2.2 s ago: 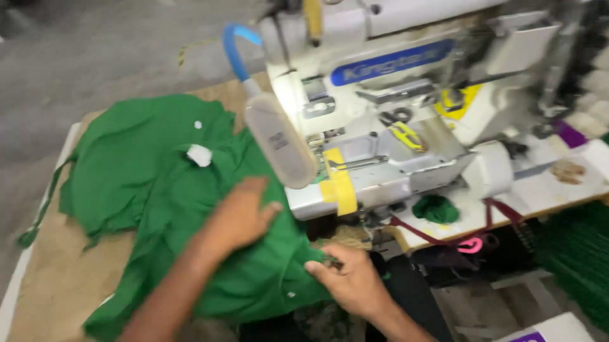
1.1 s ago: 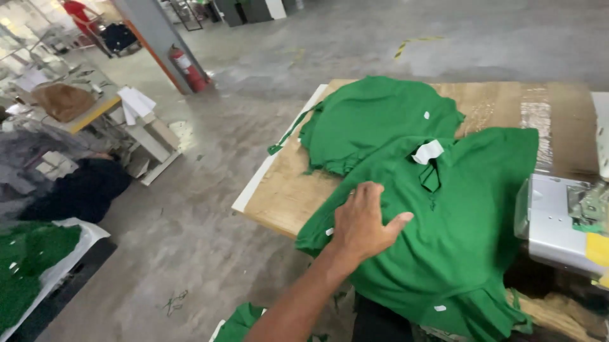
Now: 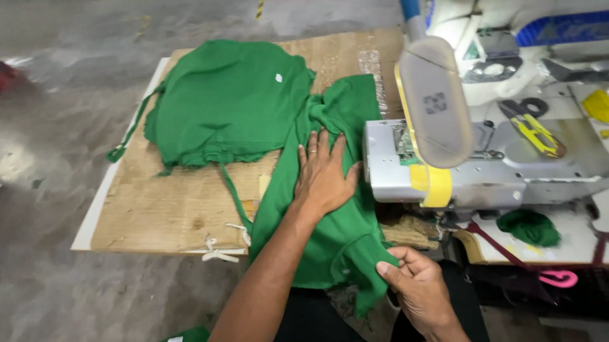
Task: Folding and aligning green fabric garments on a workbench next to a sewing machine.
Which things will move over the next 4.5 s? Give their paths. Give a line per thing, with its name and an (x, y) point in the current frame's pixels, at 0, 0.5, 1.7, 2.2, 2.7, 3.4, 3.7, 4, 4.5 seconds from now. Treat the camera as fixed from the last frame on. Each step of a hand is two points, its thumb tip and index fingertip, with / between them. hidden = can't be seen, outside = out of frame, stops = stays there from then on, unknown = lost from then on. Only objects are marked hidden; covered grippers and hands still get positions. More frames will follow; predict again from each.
green polo shirt: (324, 204) (323, 188) (324, 193) (324, 194) (324, 190) (335, 184) (332, 189) (342, 183) (358, 205)
left hand: (357, 166)/(341, 136) (376, 293)/(372, 276) (316, 271)/(318, 272) (316, 261)/(315, 269) (331, 272)/(327, 264) (313, 266)/(321, 262) (311, 263)/(316, 253) (337, 201)/(352, 198) (387, 127)/(377, 124)
right hand: (378, 265)/(382, 259) (365, 282)/(377, 281) (396, 296)/(385, 274) (401, 278)/(395, 290) (403, 281)/(399, 295) (368, 258)/(365, 255) (371, 273)/(365, 269) (380, 268)/(373, 259) (429, 203)/(421, 213)

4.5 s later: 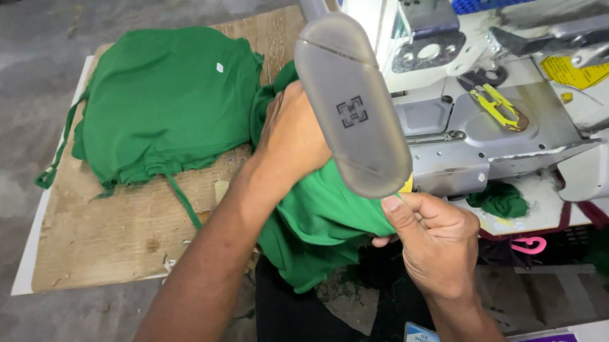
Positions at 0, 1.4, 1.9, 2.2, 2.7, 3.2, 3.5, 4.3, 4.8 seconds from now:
green polo shirt: (314, 209) (292, 189) (235, 194) (211, 199) (200, 208) (231, 171) (199, 165) (210, 161) (248, 167)
left hand: (335, 117)/(325, 115) (223, 256)/(215, 248) (346, 238)/(375, 213) (323, 221)/(309, 221) (339, 217)/(307, 212) (364, 214)/(332, 194) (353, 206)/(312, 199) (302, 155)/(294, 168) (327, 231)/(321, 258)
right hand: (388, 198)/(383, 207) (363, 215)/(374, 211) (351, 282)/(378, 275) (378, 223)/(360, 197) (375, 214)/(367, 215) (376, 256)/(382, 266) (366, 221)/(365, 220) (365, 216)/(368, 215) (375, 222)/(362, 219)

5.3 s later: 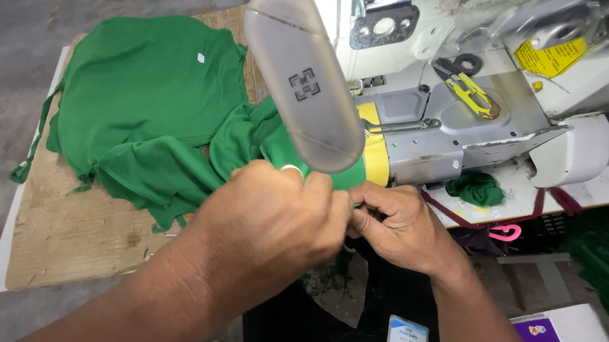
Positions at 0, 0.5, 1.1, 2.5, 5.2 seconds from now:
green polo shirt: (224, 157) (234, 169) (196, 173) (194, 173) (300, 297)
left hand: (314, 209)/(312, 228) (349, 185)/(333, 209) (285, 143)/(302, 148) (293, 139)/(303, 148) outside/(180, 328)
right hand: (344, 211)/(344, 218) (362, 201)/(356, 195) (369, 162)/(401, 193) (368, 269)/(365, 263) (479, 286)/(479, 284)

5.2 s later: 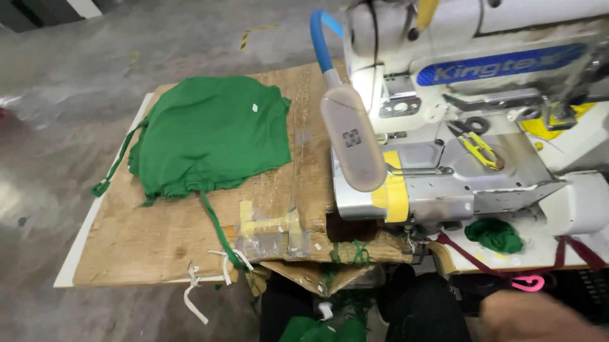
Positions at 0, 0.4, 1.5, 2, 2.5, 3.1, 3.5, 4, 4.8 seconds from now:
green polo shirt: (319, 330) (206, 259) (240, 219) (283, 212) (271, 218) (267, 215) (271, 222) stops
left hand: outside (116, 132)/(95, 126) (248, 170)/(188, 130) (285, 101)/(284, 100) (352, 324)/(358, 305) outside/(356, 331) outside/(373, 334) (347, 332)/(351, 332) (323, 317)/(324, 327)
right hand: (502, 338)/(503, 338) (387, 300)/(399, 298) (344, 283)/(351, 289) (396, 306)/(395, 298) (396, 329)/(396, 323) (382, 326)/(401, 325) (376, 340)/(398, 331) (382, 331)/(386, 322) (406, 330)/(401, 313)

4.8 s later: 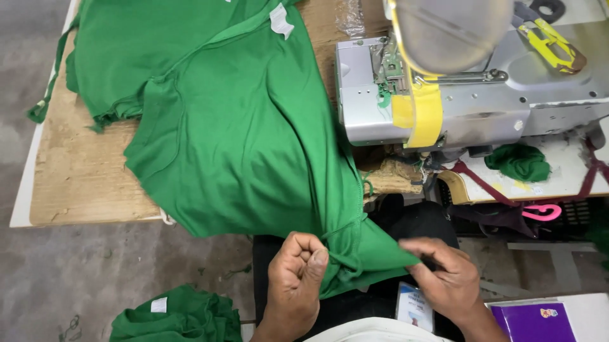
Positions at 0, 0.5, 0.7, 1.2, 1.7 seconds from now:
left hand: (323, 253)/(323, 262) (341, 264)/(333, 252) (347, 254)/(348, 242) (344, 246)/(353, 231) (308, 257)/(316, 242)
right hand: (408, 259)/(404, 243) (421, 244)/(409, 247) (419, 247)/(412, 259) (353, 273)/(380, 238) (390, 249)/(383, 234)

